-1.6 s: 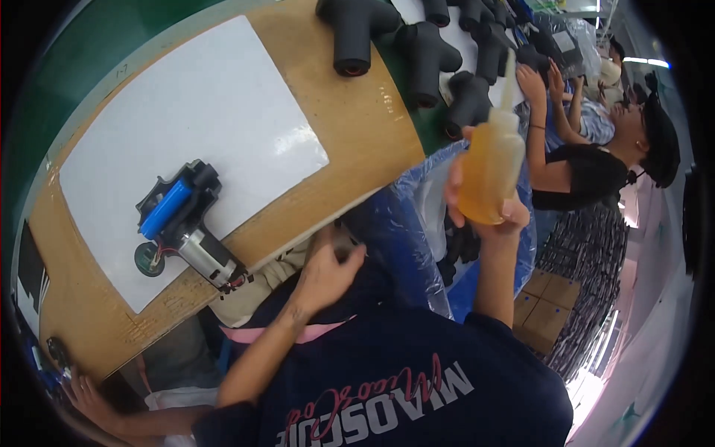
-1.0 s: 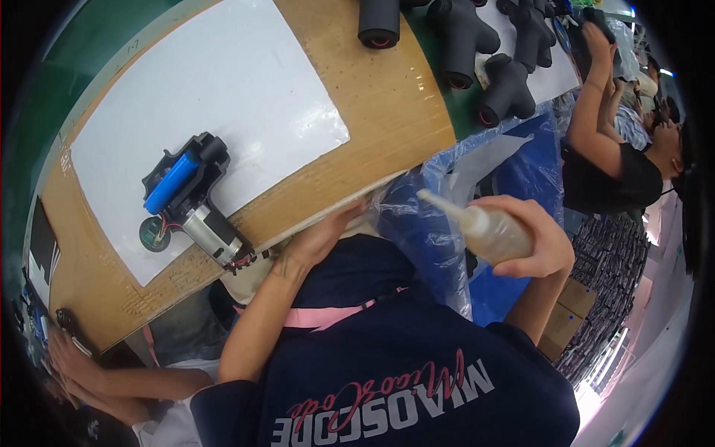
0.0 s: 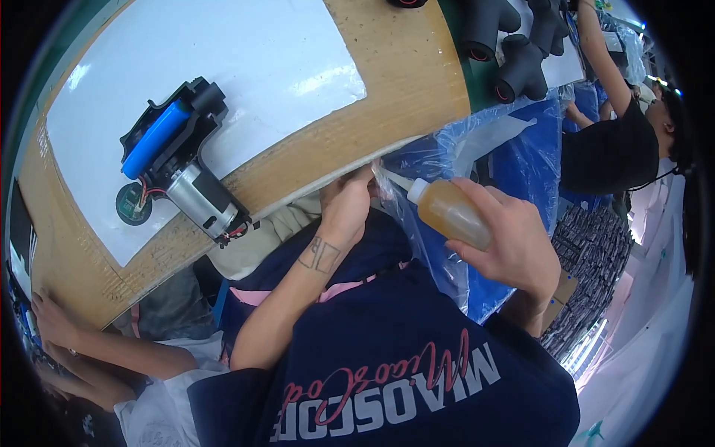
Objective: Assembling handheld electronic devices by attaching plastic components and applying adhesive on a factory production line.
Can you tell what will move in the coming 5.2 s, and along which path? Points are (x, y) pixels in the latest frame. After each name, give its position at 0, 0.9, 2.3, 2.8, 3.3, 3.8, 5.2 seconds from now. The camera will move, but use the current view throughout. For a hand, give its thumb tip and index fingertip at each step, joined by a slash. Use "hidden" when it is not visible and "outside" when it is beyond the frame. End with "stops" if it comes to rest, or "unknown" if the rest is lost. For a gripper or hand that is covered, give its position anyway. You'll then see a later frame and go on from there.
squeeze bottle of amber glue: (449, 212) (502, 205) (385, 88) (376, 66) (368, 61) (283, 119) (284, 117)
massage gun body with motor and blue battery: (179, 159) (179, 159) (207, 156) (210, 156) (211, 146) stops
clear plastic bin liner: (425, 223) (424, 206) (421, 199) stops
left hand: (372, 155)/(375, 150) (350, 167)/(357, 166) (164, 214)/(129, 185) (170, 213)/(133, 183) (170, 202)/(125, 164) (172, 200)/(129, 161) (174, 202)/(130, 167)
right hand: (458, 251)/(457, 185) (511, 251)/(503, 168) (460, 59)/(387, 44) (416, 70)/(430, 28) (388, 109)/(410, 18) (331, 156)/(344, 43) (321, 117)/(322, 62)

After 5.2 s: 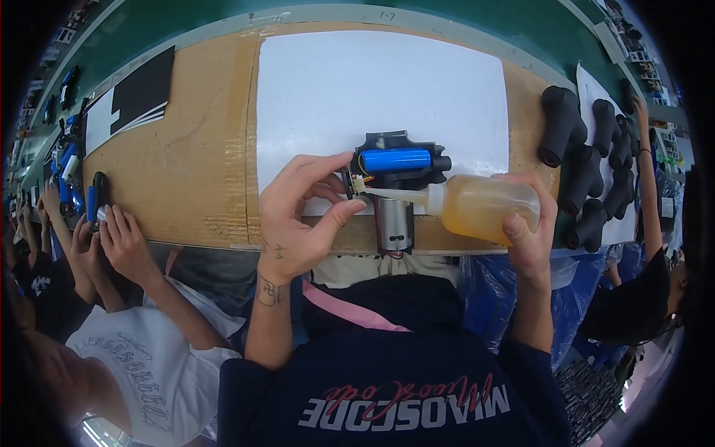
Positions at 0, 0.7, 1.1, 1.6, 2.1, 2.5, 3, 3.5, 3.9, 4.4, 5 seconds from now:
squeeze bottle of amber glue: (486, 208) (516, 182) (491, 177) (497, 184) stops
massage gun body with motor and blue battery: (393, 184) (390, 184) (355, 176) (322, 175) (314, 168) (371, 182) (385, 184) (387, 183) (389, 187) (388, 185) (397, 183)
black plastic cover shell: hidden hidden hidden hidden hidden hidden hidden (521, 217) (500, 229) (493, 231) (504, 293)
white foam sheet: hidden hidden (575, 279) (513, 291) (520, 287) (527, 297) stops
left hand: (357, 203)/(349, 154) (348, 198)/(347, 155) (317, 186)/(327, 151) (291, 177)/(295, 138) (285, 172)/(286, 130) (322, 185)/(333, 149) (341, 188)/(351, 147) (346, 189)/(357, 148) (347, 207)/(352, 150) (357, 220)/(347, 142) (357, 214)/(357, 143)
right hand: (501, 218)/(499, 181) (501, 211)/(515, 144) (452, 195)/(478, 140) (537, 279)/(542, 277) (521, 260)/(520, 255) (484, 237)/(487, 238) (530, 269)/(538, 259) (576, 203)/(571, 186) (503, 239)/(520, 184) (487, 274)/(505, 184) (508, 352)/(509, 239)

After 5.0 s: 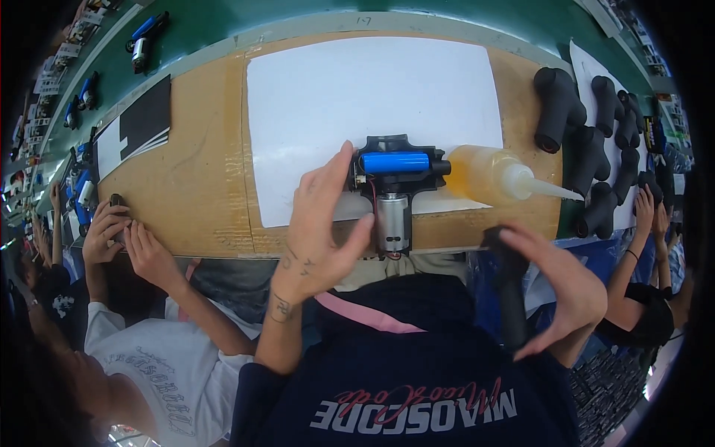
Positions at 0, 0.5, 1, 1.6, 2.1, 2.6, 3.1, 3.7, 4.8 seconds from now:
massage gun body with motor and blue battery: (393, 186) (388, 196) (394, 191) (373, 291) (422, 316) (532, 258) (542, 198) stops
black plastic cover shell: (511, 285) (392, 193) (396, 189) (379, 289) (424, 316) (532, 258) (542, 198) stops
left hand: (356, 219)/(347, 151) (340, 198)/(349, 156) (347, 193)/(350, 160) (399, 317)/(403, 270) (444, 329)/(458, 291) (398, 295)/(391, 264) (370, 270)/(357, 247) (334, 327)/(329, 325) (197, 308)/(197, 284)
right hand: (518, 345)/(507, 229) (415, 268)/(366, 173) (414, 261)/(366, 170) (360, 311)/(323, 254) (423, 290)/(432, 289) (548, 219)/(550, 234) (574, 137)/(576, 149) (395, 309)/(368, 291) (373, 284)/(359, 268)

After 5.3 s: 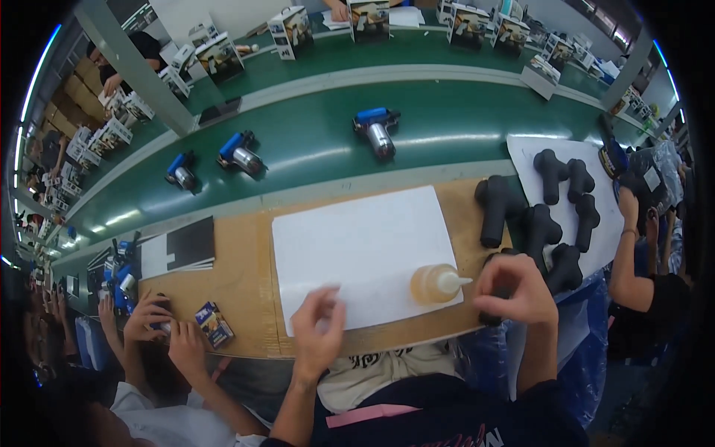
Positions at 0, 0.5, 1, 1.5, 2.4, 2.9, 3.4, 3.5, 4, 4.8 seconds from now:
squeeze bottle of amber glue: (436, 285) (436, 285) (436, 285) (436, 285) (436, 285) (465, 265) (455, 300) (454, 302) (439, 313) (437, 309)
massage gun body with motor and blue battery: (378, 129) (386, 123) (236, 244) stops
massage gun body with motor and blue battery: (241, 154) (241, 154) (241, 154) (282, 139) (297, 238) stops
massage gun body with motor and blue battery: (182, 172) (182, 172) (182, 172) (182, 172) (250, 144) (370, 292) (389, 311) stops
left hand: (341, 305)/(334, 286) (407, 141)/(391, 125) (256, 263)/(244, 243) (309, 148)/(295, 141) (262, 147)/(250, 143) (383, 332)/(378, 316) (360, 333)/(352, 307) stops
right hand: (473, 323)/(466, 285) (409, 312)/(412, 267) (422, 313)/(424, 269) (416, 310)/(416, 267) (423, 309)/(423, 267) (458, 297)/(466, 251) (469, 330)/(477, 270) (470, 330)/(483, 269) (457, 319)/(460, 290) (455, 308)/(457, 288)

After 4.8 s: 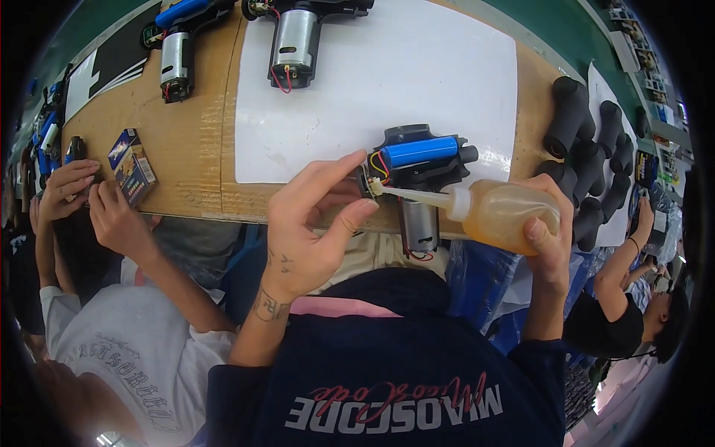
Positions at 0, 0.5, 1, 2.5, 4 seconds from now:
squeeze bottle of amber glue: (505, 216) (582, 201) (525, 152) (530, 148) (530, 148)
massage gun body with motor and blue battery: (418, 179) (426, 212) (442, 208) (458, 187) (345, 212)
left hand: (369, 206)/(364, 152) (391, 204)/(393, 156) (393, 195)/(407, 150) (374, 190)/(395, 147) (374, 193)/(381, 143)
right hand: (525, 225)/(513, 190) (597, 220)/(563, 172) (503, 167)/(526, 114) (481, 286)/(491, 272) (649, 277)/(645, 247)

